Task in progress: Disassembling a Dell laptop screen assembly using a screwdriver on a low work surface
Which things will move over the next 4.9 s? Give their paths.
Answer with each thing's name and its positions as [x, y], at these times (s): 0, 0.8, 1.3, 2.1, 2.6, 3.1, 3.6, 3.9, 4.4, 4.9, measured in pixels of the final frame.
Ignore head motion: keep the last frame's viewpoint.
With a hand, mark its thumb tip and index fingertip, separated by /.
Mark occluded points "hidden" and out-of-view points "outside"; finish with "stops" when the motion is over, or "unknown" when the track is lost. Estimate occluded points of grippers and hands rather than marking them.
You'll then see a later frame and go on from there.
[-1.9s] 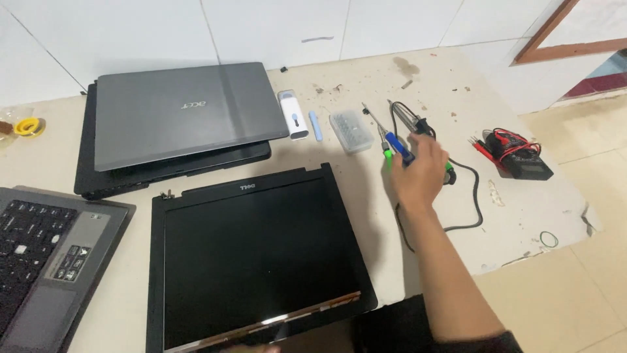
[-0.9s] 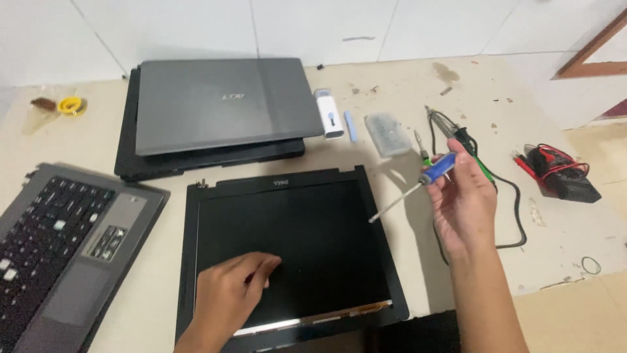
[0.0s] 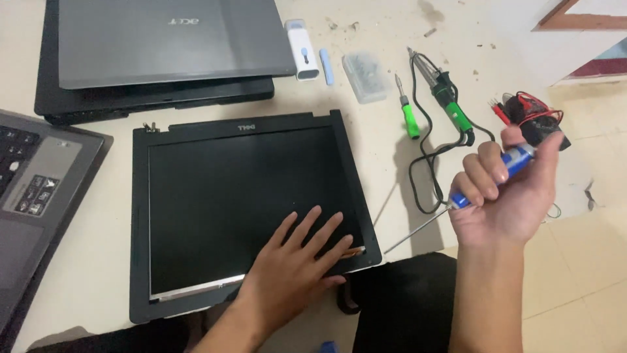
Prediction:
blue-handled screwdriver: [458, 201] [425, 211] [417, 219] [414, 231] [410, 231] [410, 228] [409, 221] [410, 221] [403, 221] [408, 214]
left hand: [342, 283]/[353, 239] [342, 263]/[349, 224] stops
right hand: [558, 138]/[513, 139] [514, 151]/[474, 185] [501, 162]/[461, 196] [475, 204]/[467, 198] [429, 206]/[458, 183] [435, 203]/[463, 188] [443, 207]/[462, 182] [439, 208]/[463, 185] [416, 217]/[446, 183] [436, 199]/[461, 168]

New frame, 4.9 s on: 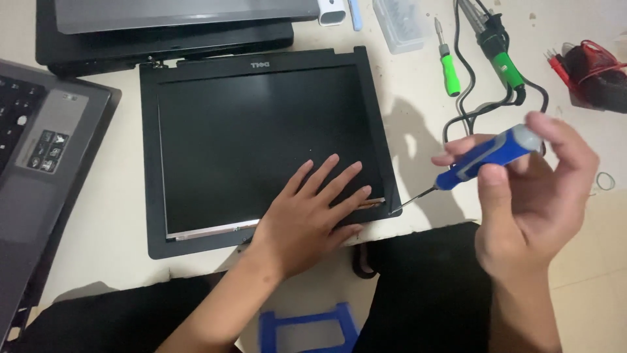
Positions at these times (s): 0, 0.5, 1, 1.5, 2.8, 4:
blue-handled screwdriver: [450, 179] [444, 183] [445, 187] [448, 186] [437, 188] [448, 186]
left hand: [362, 231]/[371, 190] [363, 230]/[370, 189] [327, 225]/[325, 182] [326, 224]/[326, 181] [323, 220]/[323, 178] [328, 220]/[329, 177]
right hand: [488, 163]/[528, 124] [494, 162]/[506, 133] [495, 168]/[509, 146] [493, 163]/[518, 147] [458, 174]/[492, 149] [512, 174]/[530, 150]

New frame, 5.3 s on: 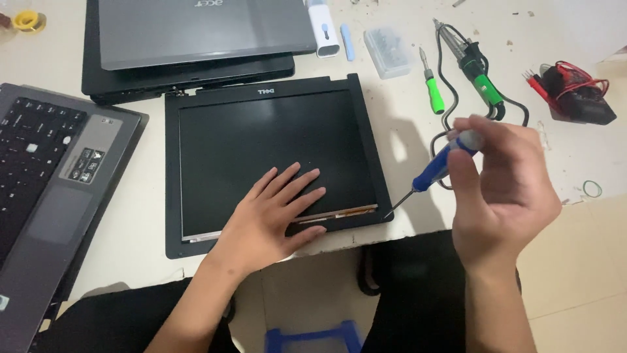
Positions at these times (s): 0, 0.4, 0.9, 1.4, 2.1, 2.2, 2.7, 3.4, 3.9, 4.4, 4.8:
blue-handled screwdriver: [427, 178] [429, 181] [426, 178] [428, 176] [430, 182] [430, 177] [429, 178] [429, 178] [447, 169] [483, 164] [479, 169]
left hand: [324, 229]/[324, 191] [323, 230]/[323, 191] [322, 228]/[323, 190] [323, 228]/[323, 191] [323, 228]/[323, 191] [323, 229]/[322, 190] [323, 229]/[323, 192] [324, 230]/[323, 191] [333, 230]/[329, 192] [382, 219]/[377, 211] [380, 206]/[378, 207]
right hand: [457, 148]/[477, 123] [463, 147]/[468, 135] [466, 150]/[467, 124] [471, 157]/[481, 119] [465, 158]/[481, 137] [476, 155]/[485, 114] [448, 167]/[486, 120] [452, 162]/[489, 116] [487, 150]/[530, 104] [532, 150]/[564, 133] [527, 155]/[556, 138]

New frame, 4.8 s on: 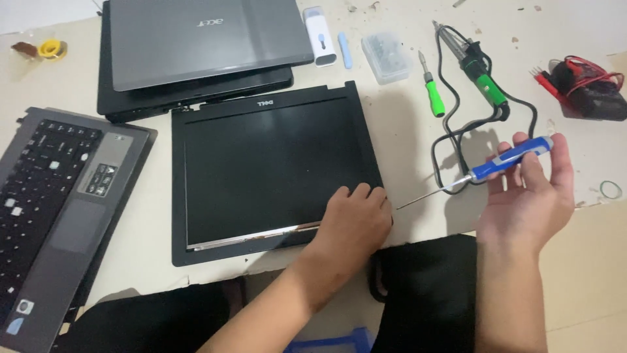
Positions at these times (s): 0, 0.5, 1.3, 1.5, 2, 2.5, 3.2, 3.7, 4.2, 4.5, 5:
blue-handled screwdriver: [479, 174] [477, 175] [389, 231] [391, 232] [427, 195] [459, 189] [448, 208] [438, 213] [431, 214] [429, 216] [434, 195]
clear plastic screwdriver bit case: [386, 58] [386, 58] [386, 58] [386, 58] [391, 56] [389, 97] [401, 147] [403, 145] [401, 143] [401, 143] [417, 172]
left hand: [379, 213]/[378, 214] [382, 217]/[375, 214] [353, 180]/[351, 188] [352, 187]/[351, 188] [418, 76]/[379, 35] [424, 88]/[388, 74] [425, 162]/[406, 139] [420, 162]/[406, 143] [416, 165]/[408, 145] [412, 165]/[405, 148] [435, 195]/[423, 137]
right hand: [527, 159]/[559, 139] [524, 156]/[553, 138] [360, 189]/[351, 197] [360, 190]/[353, 199] [427, 133]/[422, 137] [464, 134]/[464, 143] [442, 154]/[435, 162] [436, 156]/[427, 162] [430, 158]/[436, 178] [430, 160]/[433, 178] [454, 140]/[448, 146]

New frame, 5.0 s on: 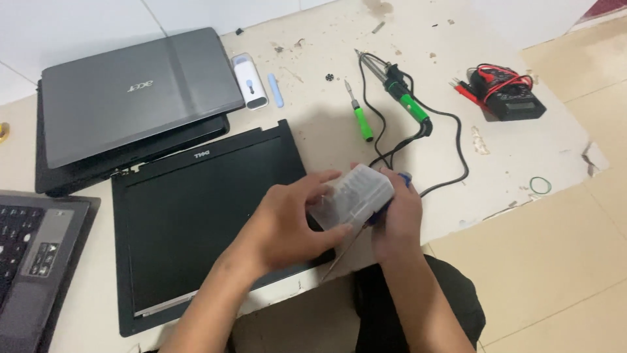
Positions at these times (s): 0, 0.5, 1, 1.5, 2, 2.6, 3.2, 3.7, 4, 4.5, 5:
blue-handled screwdriver: [368, 222] [410, 189] [410, 192] [409, 194] [412, 188] [405, 183] [414, 189] [373, 162] [365, 160] [426, 169] [418, 157]
clear plastic screwdriver bit case: [353, 199] [358, 198] [351, 199] [346, 198] [355, 189] [339, 186] [331, 162] [318, 165] [317, 162] [329, 151] [339, 143]
left hand: [347, 232]/[337, 174] [351, 214]/[353, 184] [355, 219]/[385, 192] [372, 205]/[400, 196] [361, 218]/[366, 209] [321, 153]/[324, 171] [308, 147]/[315, 160] [316, 175]/[277, 155] [304, 179]/[276, 151] [297, 131]/[303, 110] [335, 106]/[362, 100]
right hand: [377, 166]/[374, 172] [383, 181]/[390, 186] [392, 180]/[388, 186] [344, 194]/[370, 187] [390, 177]/[376, 181] [387, 171]/[374, 172] [395, 157]/[395, 167] [356, 157]/[361, 164] [353, 161]/[360, 158] [406, 143]/[409, 136] [396, 134]/[394, 133]

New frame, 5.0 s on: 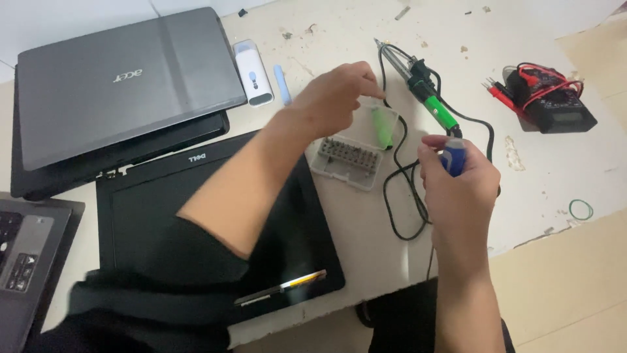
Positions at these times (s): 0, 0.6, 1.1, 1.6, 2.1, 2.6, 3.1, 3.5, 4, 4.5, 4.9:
blue-handled screwdriver: [450, 176] [385, 168] [394, 230] [360, 335] [283, 302] [246, 337] outside outside outside outside [203, 349]
clear plastic screwdriver bit case: [353, 149] [354, 147] [347, 163] [302, 206] stops
left hand: [349, 104]/[381, 99] [239, 236]/[248, 209] [139, 341]/[140, 321] [134, 317]/[130, 290] [157, 323]/[150, 287] [161, 318]/[152, 284] [157, 321]/[149, 290] stops
right hand: [424, 147]/[422, 146] [350, 178]/[374, 154] [339, 201]/[376, 177] [436, 304]/[432, 321] [328, 242]/[316, 278] [285, 305]/[277, 310] outside/[188, 334] [182, 341]/[181, 313] outside [219, 336]/[188, 321] [213, 322]/[197, 306]

